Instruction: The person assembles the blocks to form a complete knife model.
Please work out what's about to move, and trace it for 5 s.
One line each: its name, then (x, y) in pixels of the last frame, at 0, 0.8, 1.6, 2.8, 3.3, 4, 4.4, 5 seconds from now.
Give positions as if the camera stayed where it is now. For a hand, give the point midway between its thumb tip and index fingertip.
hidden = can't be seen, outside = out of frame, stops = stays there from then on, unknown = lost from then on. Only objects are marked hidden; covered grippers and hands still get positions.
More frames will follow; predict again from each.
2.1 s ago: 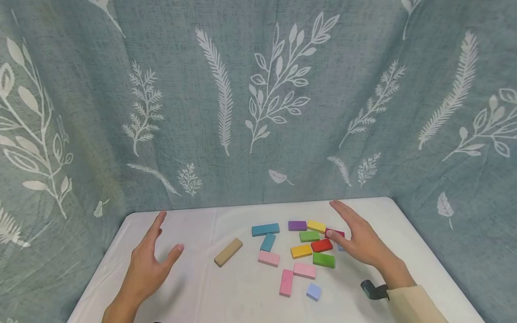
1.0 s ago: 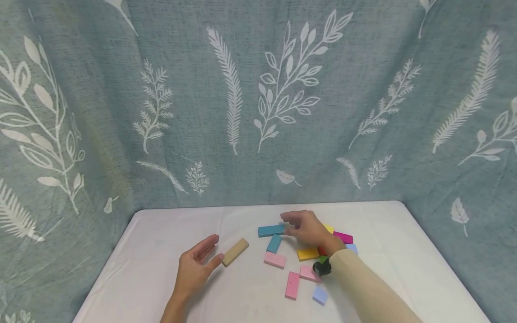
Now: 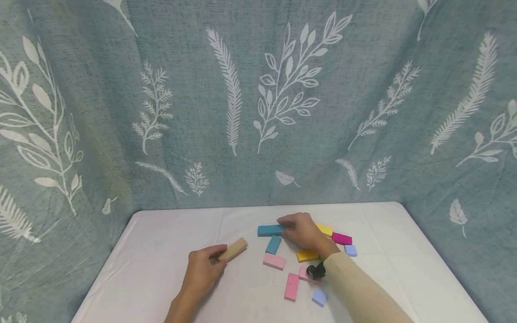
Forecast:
long natural wood block: (233, 251) (196, 258) (222, 264) stops
long teal block: (271, 231) (239, 259) (263, 260) (252, 263) stops
light pink block: (275, 261) hidden hidden hidden hidden (293, 266) (298, 266) (286, 260)
red block: (328, 250) (328, 250) (328, 250) (328, 250) (328, 250) (328, 250) (337, 246) (337, 244)
left hand: (219, 252) (180, 257) (208, 260) stops
right hand: (269, 225) (240, 251) (262, 256) (250, 260) (254, 259) (277, 258) (287, 262) (278, 255)

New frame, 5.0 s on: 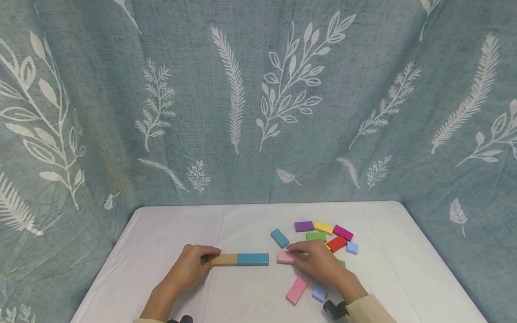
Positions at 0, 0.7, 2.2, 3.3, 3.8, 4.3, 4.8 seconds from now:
light pink block: hidden hidden (319, 271) (323, 272) (314, 263) (303, 258) (300, 259)
right hand: (279, 252) (271, 254) (304, 263) (313, 272) (305, 261) (292, 254) (289, 255)

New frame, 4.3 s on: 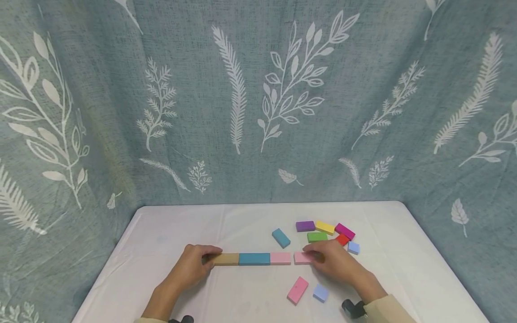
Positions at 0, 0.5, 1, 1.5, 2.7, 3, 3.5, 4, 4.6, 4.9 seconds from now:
right hand: (293, 254) (291, 255) (291, 255) (311, 253) (318, 250) (314, 253) (311, 255) unknown

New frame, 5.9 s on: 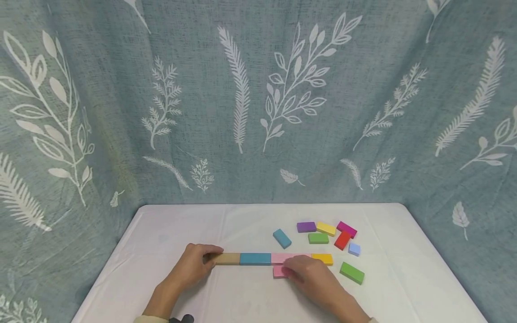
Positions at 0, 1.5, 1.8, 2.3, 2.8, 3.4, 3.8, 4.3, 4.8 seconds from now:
green block: (352, 273) (352, 273) (352, 273) (351, 272) (343, 265) (292, 263) (267, 265) (261, 268) (261, 269)
right hand: (272, 269) (316, 262) (340, 264) (343, 268) (334, 261) (284, 257) (260, 261) (252, 263) (250, 265)

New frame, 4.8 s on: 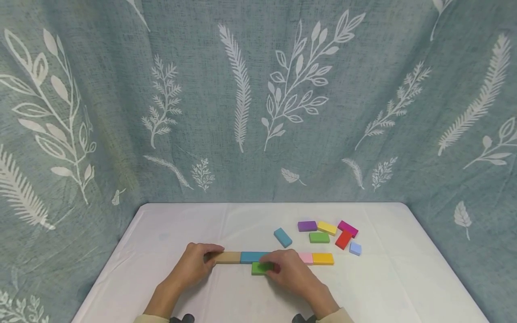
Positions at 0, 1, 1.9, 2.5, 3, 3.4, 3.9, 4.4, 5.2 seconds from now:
red block: (343, 240) hidden (352, 240) (353, 231) (352, 235) (338, 244) (292, 265) (265, 279) (263, 280)
small light blue square block: (355, 249) hidden (363, 245) (369, 239) (373, 234) stops
right hand: (251, 264) (307, 241) (342, 251) (347, 233) (344, 235) (330, 242) (286, 261) (258, 275) (252, 278)

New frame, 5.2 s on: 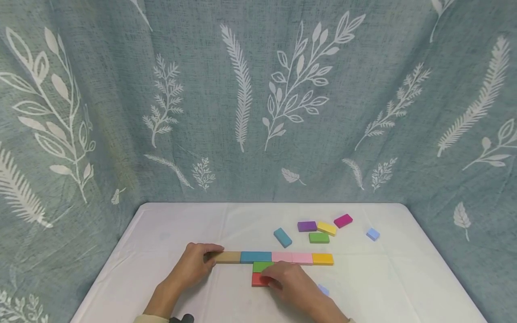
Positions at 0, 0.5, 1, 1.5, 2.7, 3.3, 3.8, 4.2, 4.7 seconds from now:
light yellow block: (326, 228) (326, 228) (326, 228) (326, 228) (333, 228) (322, 250) (299, 272) (287, 278) (286, 280)
right hand: (251, 278) (251, 278) (282, 249) (320, 229) (326, 225) (317, 247) (293, 266) (281, 272) (278, 274)

